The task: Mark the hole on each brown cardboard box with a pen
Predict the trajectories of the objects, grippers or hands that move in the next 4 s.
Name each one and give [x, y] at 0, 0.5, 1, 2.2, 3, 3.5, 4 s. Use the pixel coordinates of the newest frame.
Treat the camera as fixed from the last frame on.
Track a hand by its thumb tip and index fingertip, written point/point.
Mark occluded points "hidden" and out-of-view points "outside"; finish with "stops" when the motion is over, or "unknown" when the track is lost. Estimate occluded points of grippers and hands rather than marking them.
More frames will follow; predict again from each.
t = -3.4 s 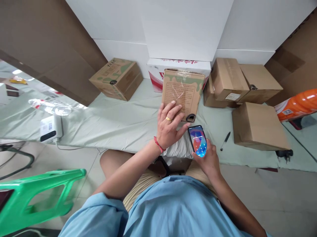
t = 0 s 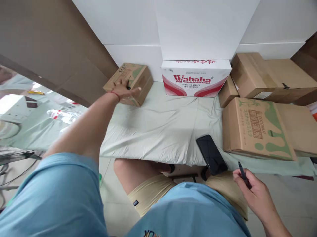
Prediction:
brown coconut-print cardboard box numbered 2422: [130, 84] [135, 100] [142, 131] [163, 133] [165, 135] [174, 151] [173, 132]
black and clear pen: [244, 176] [233, 163] [195, 118] [215, 162] [212, 144] [215, 140] [217, 136]
left hand: [141, 86]/[127, 83] [137, 119]/[133, 113] [113, 149]/[123, 148] [124, 146]/[133, 145] [106, 157]/[129, 150] [112, 182]/[130, 148] [157, 168]/[145, 149]
right hand: [236, 175]/[234, 176] [223, 162]/[222, 164] [187, 117]/[184, 117] [205, 159]/[196, 146] [202, 143]/[197, 130] unknown

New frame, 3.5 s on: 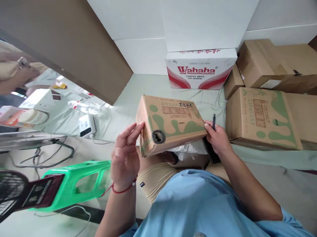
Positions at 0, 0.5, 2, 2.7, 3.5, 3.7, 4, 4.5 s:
brown coconut-print cardboard box numbered 2422: [171, 124] [174, 116] [153, 108] [186, 108] [171, 119] [171, 119] [170, 112] [178, 129]
black and clear pen: [214, 125] [218, 123] [196, 133] [223, 130] [221, 129] [210, 125] [216, 123] [220, 122]
left hand: [120, 147]/[135, 127] [158, 144]/[148, 128] [146, 134]/[142, 130] [170, 152]/[168, 133] [137, 138]/[138, 133] [143, 133]/[147, 132] [153, 140]/[146, 135] [122, 139]/[139, 144]

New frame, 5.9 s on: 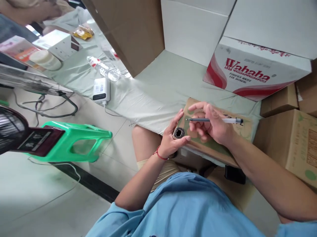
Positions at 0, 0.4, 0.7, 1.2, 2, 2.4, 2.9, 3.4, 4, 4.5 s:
brown coconut-print cardboard box numbered 2422: [215, 133] [210, 128] [209, 126] stops
black and clear pen: [214, 120] [201, 122] [199, 120] [201, 119] [190, 125] [189, 126] [193, 121] [200, 119] hidden hidden
left hand: [191, 140]/[185, 112] [190, 149]/[187, 115] [192, 143]/[188, 116] [192, 144]/[188, 116] [192, 143]/[187, 115] [192, 142]/[188, 116] [192, 144]/[187, 115] [192, 143]/[187, 116] [189, 135]/[186, 116] [188, 133]/[185, 116]
right hand: [205, 105]/[192, 115] [187, 128]/[185, 127] [188, 132]/[188, 132] [190, 129]/[191, 130] [181, 129]/[179, 130] [180, 133]/[179, 134] [183, 127]/[181, 126] [189, 128]/[188, 129] unknown

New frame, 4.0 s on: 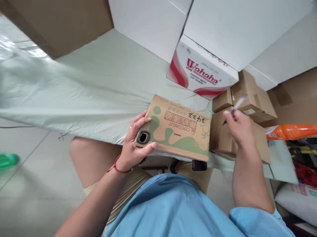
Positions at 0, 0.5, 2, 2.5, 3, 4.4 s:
brown coconut-print cardboard box numbered 2422: [176, 128] [181, 131] [188, 136] [189, 135] [191, 134] [125, 51]
black smartphone: [200, 165] [200, 165] [242, 183] [167, 172] [195, 159] [212, 161]
left hand: [158, 142]/[151, 120] [156, 139]/[151, 120] [171, 155]/[158, 124] unknown

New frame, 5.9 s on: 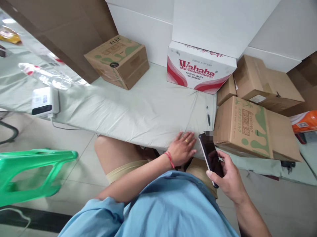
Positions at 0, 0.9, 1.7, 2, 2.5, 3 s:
brown coconut-print cardboard box: [243, 128] [243, 128] [244, 134] [239, 134] [157, 123] [166, 127]
black smartphone: [212, 158] [194, 130] stops
left hand: [196, 152]/[196, 138] [205, 166]/[205, 165] [226, 144]/[222, 140] [214, 153]/[218, 141] [81, 140]/[125, 132] [109, 160]/[143, 146]
right hand: [207, 168]/[213, 153] [219, 149]/[224, 139] unknown

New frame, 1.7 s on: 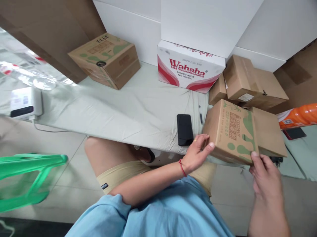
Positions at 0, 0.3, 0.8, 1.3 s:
brown coconut-print cardboard box: [232, 132] [225, 133] [141, 124] [150, 127]
left hand: [214, 142]/[212, 138] [198, 152]/[205, 139] [55, 143]/[108, 134] [87, 163]/[129, 148]

